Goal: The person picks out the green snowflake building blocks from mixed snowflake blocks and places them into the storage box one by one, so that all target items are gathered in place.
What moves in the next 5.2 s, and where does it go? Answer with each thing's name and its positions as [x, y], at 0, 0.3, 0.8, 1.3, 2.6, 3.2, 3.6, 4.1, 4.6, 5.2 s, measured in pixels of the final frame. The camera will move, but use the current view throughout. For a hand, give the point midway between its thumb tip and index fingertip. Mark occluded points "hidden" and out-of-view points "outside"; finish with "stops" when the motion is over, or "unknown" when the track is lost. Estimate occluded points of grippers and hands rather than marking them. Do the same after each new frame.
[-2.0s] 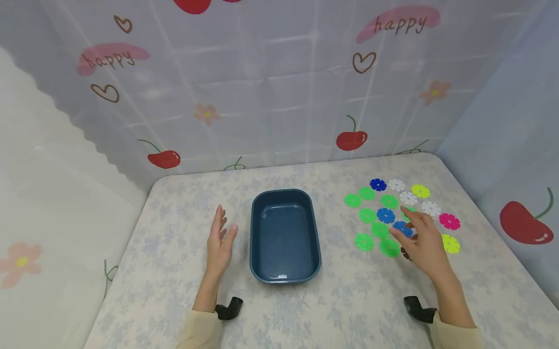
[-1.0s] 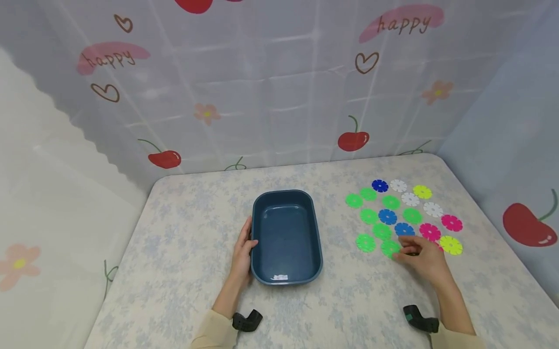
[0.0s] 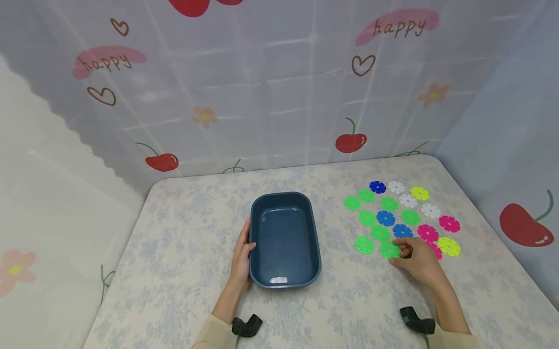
green snowflake block: [390, 250] [390, 250] [389, 248] [393, 241] [313, 200] [285, 206] [276, 212] [272, 216] stops
right hand: [395, 253] [395, 252] [394, 250] [399, 240] [322, 197] [292, 202] [283, 209] [279, 214] stops

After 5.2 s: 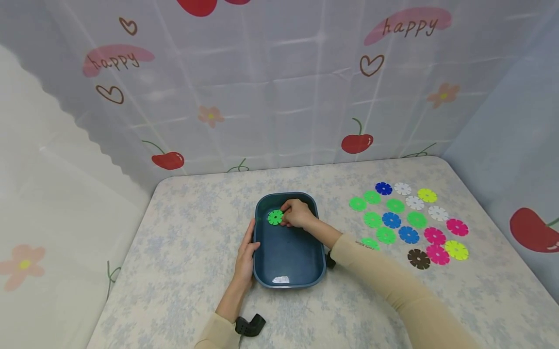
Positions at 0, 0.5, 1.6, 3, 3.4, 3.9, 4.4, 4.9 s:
right hand: [284, 214] [283, 212] [371, 222] [375, 245] stops

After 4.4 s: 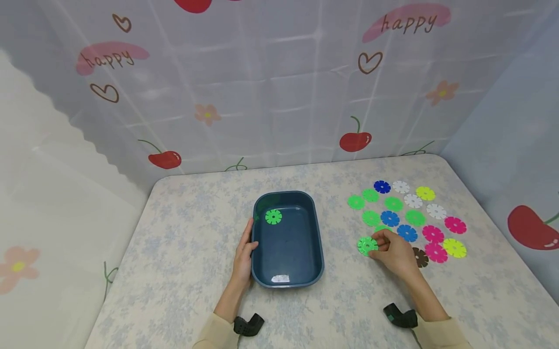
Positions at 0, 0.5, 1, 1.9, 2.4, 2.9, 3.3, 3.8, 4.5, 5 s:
green snowflake block: [367, 246] [366, 246] [363, 235] [306, 215] [284, 220] [276, 228] [275, 230] stops
right hand: [372, 247] [372, 245] [371, 233] [315, 212] [293, 217] [283, 225] [283, 228] [283, 230] [283, 228] [305, 227]

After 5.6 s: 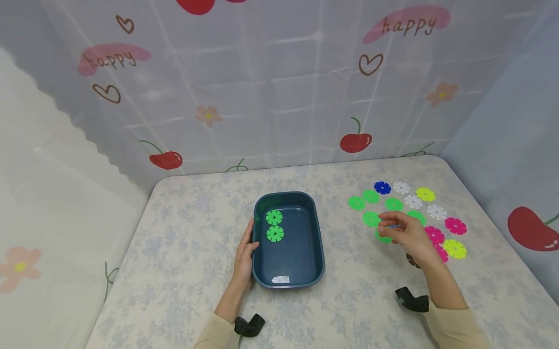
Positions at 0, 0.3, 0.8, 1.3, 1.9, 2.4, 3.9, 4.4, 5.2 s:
green snowflake block: [383, 236] [383, 236] [383, 236] [383, 236] [386, 233] [385, 235] [316, 222] [286, 232] [276, 248]
right hand: [380, 222] [395, 221] [395, 227] [388, 234] [389, 235] [391, 234] [326, 220] [295, 230] [283, 245]

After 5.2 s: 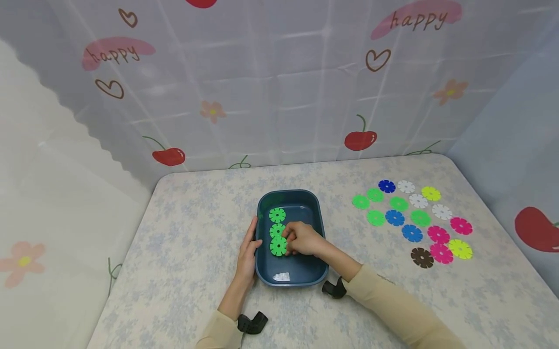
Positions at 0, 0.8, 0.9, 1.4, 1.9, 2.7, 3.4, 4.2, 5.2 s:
right hand: [286, 243] [288, 246] [288, 246] [287, 245] [286, 245] [371, 204] [382, 211] [380, 217] [384, 215]

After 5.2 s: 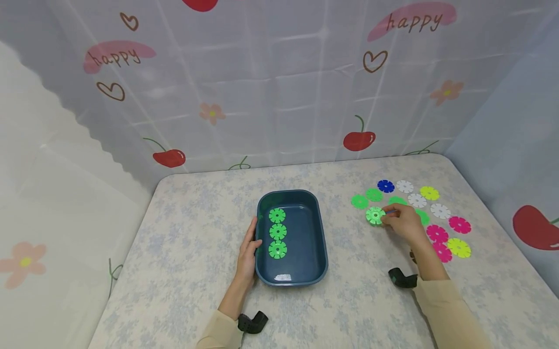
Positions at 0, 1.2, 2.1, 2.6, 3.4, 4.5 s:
green snowflake block: [375, 216] [301, 233] [279, 263] [280, 269] stops
right hand: [383, 214] [310, 230] [288, 259] [288, 263] [288, 264] [293, 251]

